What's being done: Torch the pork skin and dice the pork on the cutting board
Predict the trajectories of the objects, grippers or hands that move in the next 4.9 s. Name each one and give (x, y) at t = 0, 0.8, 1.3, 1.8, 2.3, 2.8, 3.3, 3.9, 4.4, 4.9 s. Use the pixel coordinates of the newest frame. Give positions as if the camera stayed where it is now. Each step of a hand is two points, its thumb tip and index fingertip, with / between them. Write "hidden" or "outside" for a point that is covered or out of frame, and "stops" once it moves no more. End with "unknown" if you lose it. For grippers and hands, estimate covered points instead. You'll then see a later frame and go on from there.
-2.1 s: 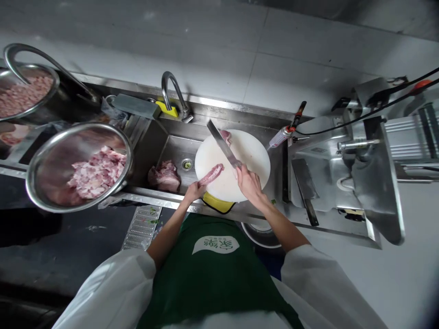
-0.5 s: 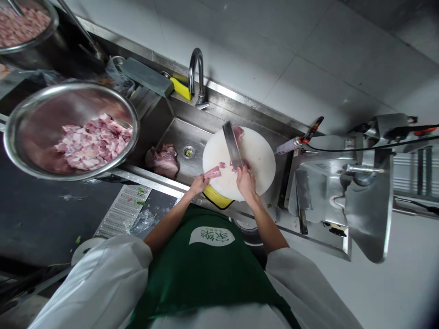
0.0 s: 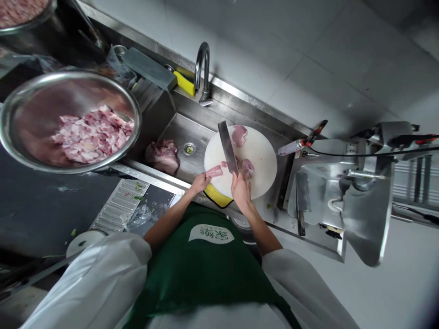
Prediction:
steel-handled cleaver: (228, 148) (243, 171) (222, 160) (236, 174) (217, 165) (265, 168) (280, 198) (233, 180) (244, 171) (226, 158)
short pork strip: (214, 172) (222, 170) (220, 176) (220, 170) (214, 177) (230, 183) hidden hidden hidden hidden
long fatty pork strip: (247, 168) (247, 168) (247, 168) (247, 168) (247, 168) (247, 168) (252, 158) (248, 122) (214, 162) (210, 162)
left hand: (209, 176)/(210, 177) (223, 173)/(220, 169) (219, 175)/(219, 175) (203, 168)/(202, 168) (215, 176)/(216, 176) (232, 181)/(234, 178) (253, 154)/(251, 155) (253, 116)/(245, 108) (205, 163)/(198, 163) (202, 162)/(195, 164)
right hand: (234, 175)/(236, 173) (250, 189)/(250, 193) (227, 177)/(228, 178) (246, 197)/(247, 201) (225, 185)/(226, 187) (261, 184)/(257, 190) (273, 215)/(266, 217) (240, 198)/(238, 200) (250, 192)/(248, 194) (233, 173)/(233, 174)

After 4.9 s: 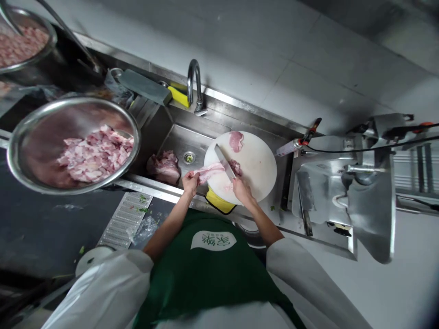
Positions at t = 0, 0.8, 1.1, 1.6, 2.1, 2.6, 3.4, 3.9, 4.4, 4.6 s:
steel-handled cleaver: (225, 164) (222, 163) (232, 178) (245, 157) (227, 160) (233, 148) (219, 161) (215, 164) (212, 157) (224, 161)
long fatty pork strip: (209, 170) (208, 173) (197, 167) (220, 173) (221, 174) (219, 174) (216, 175) (214, 178) stops
left hand: (201, 170)/(196, 172) (202, 165)/(197, 170) (200, 156)/(194, 160) (208, 174)/(204, 175) (224, 176)/(226, 173) (208, 171)/(207, 169) (219, 177)/(220, 174) (216, 178)/(218, 175) (217, 180)/(217, 176) (216, 182)/(211, 179)
right hand: (234, 179)/(234, 179) (229, 181)/(230, 179) (242, 195)/(242, 199) (249, 181)/(249, 183) (234, 180)/(234, 179) (238, 173)/(239, 172) (228, 181)/(229, 179) (222, 183)/(225, 184) (221, 178)/(223, 179) (232, 177)/(233, 178)

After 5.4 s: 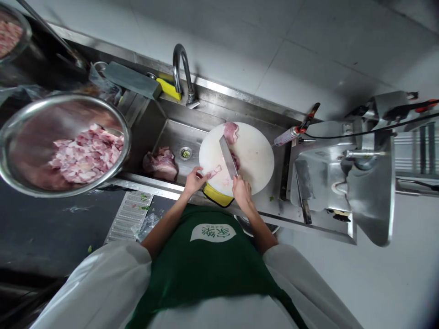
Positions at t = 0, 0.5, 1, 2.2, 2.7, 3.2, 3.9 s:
steel-handled cleaver: (228, 158) (206, 160) (257, 165) (209, 155) (86, 126) (198, 149) (269, 205)
long fatty pork strip: (212, 173) (211, 181) (217, 169) hidden hidden hidden hidden
pork chunk with skin: (231, 133) (231, 133) (231, 133) (231, 133) (231, 133) (231, 133) (240, 136)
pile of diced pork: (235, 162) (235, 162) (235, 162) (205, 152) (75, 143) hidden hidden
left hand: (208, 175)/(202, 171) (212, 180)/(213, 179) (213, 164)/(214, 165) (209, 156)/(209, 147) (63, 134)/(63, 132) (122, 117)/(124, 115) (242, 132)/(246, 130)
right hand: (235, 178)/(236, 179) (216, 178)/(218, 180) (256, 185)/(254, 191) (205, 177)/(203, 181) (106, 150)/(110, 155) (197, 172)/(199, 177) (256, 220)/(251, 227)

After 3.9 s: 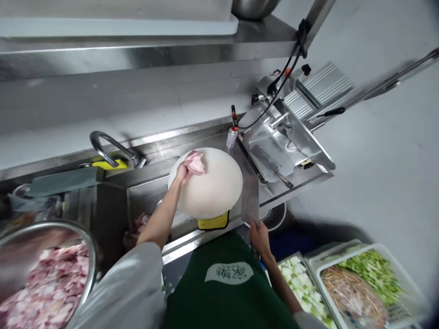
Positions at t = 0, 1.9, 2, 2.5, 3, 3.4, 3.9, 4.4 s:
steel-handled cleaver: (250, 199) (249, 190) (248, 190) (234, 179) (221, 170) stops
black-handled cleaver: (270, 163) (270, 163) (270, 163) (270, 163) (270, 163) (268, 162) (255, 160) (200, 185)
pork chunk with skin: (195, 164) (195, 189) (189, 186) (209, 188) (211, 190) (208, 191) (200, 187) (203, 190)
left hand: (193, 161)/(196, 157) (193, 189)/(190, 193) (188, 182)/(185, 186) (208, 198)/(204, 198) (213, 188)/(208, 184) (205, 189)/(196, 181) (160, 194)/(159, 196) (195, 189)/(196, 189)
right hand: (250, 219)/(252, 227) (251, 206)/(251, 212) (250, 206)/(251, 212) (241, 196)/(243, 196) (254, 178)/(255, 175) (278, 180)/(280, 175) (268, 185)/(269, 182) (224, 190)/(226, 186)

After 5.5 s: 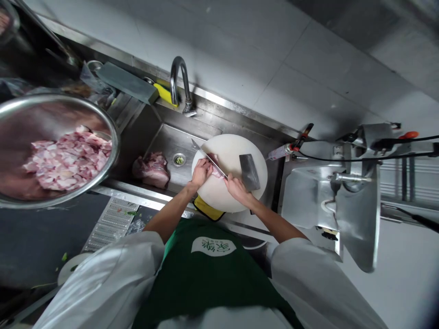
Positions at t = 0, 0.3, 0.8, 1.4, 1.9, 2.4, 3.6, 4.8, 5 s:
black-handled cleaver: (209, 159) (215, 162) (222, 175) (222, 150) (222, 171) (219, 158) (222, 171) (220, 171) (207, 151)
pork chunk with skin: (213, 167) (218, 174) (219, 180) (217, 171) (217, 173) (215, 173) (219, 178) stops
left hand: (213, 166)/(214, 168) (215, 168)/(214, 168) (216, 172)/(216, 174) (213, 177)/(212, 176) (217, 176)/(217, 177) (216, 182)/(216, 183) (215, 172)/(216, 174) (220, 174)/(220, 178) (219, 175)/(219, 178)
right hand: (225, 181)/(230, 181) (228, 184)/(233, 183) (233, 196)/(237, 197) (235, 172)/(237, 174) (240, 196)/(243, 197) (231, 181)/(235, 181) (236, 196)/(241, 195) (232, 186)/(234, 187) (222, 170)/(224, 169)

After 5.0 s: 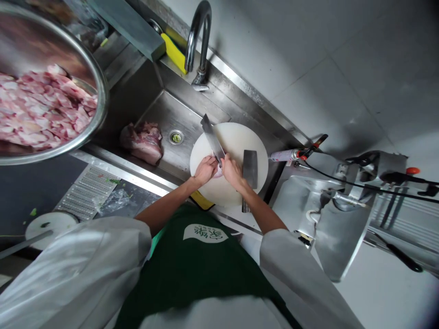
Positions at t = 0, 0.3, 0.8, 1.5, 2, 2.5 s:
black-handled cleaver: (213, 140) (230, 177) (216, 143) (234, 187) (205, 139) (232, 147)
left hand: (218, 167)/(218, 170) (217, 167)/(218, 170) (214, 167)/(213, 170) (208, 167)/(207, 165) (212, 176)/(213, 175) (204, 174)/(203, 171)
right hand: (224, 163)/(226, 162) (237, 194)/(239, 194) (225, 161)/(228, 161) (241, 207)/(242, 207) (218, 162)/(218, 159) (235, 164)/(234, 168)

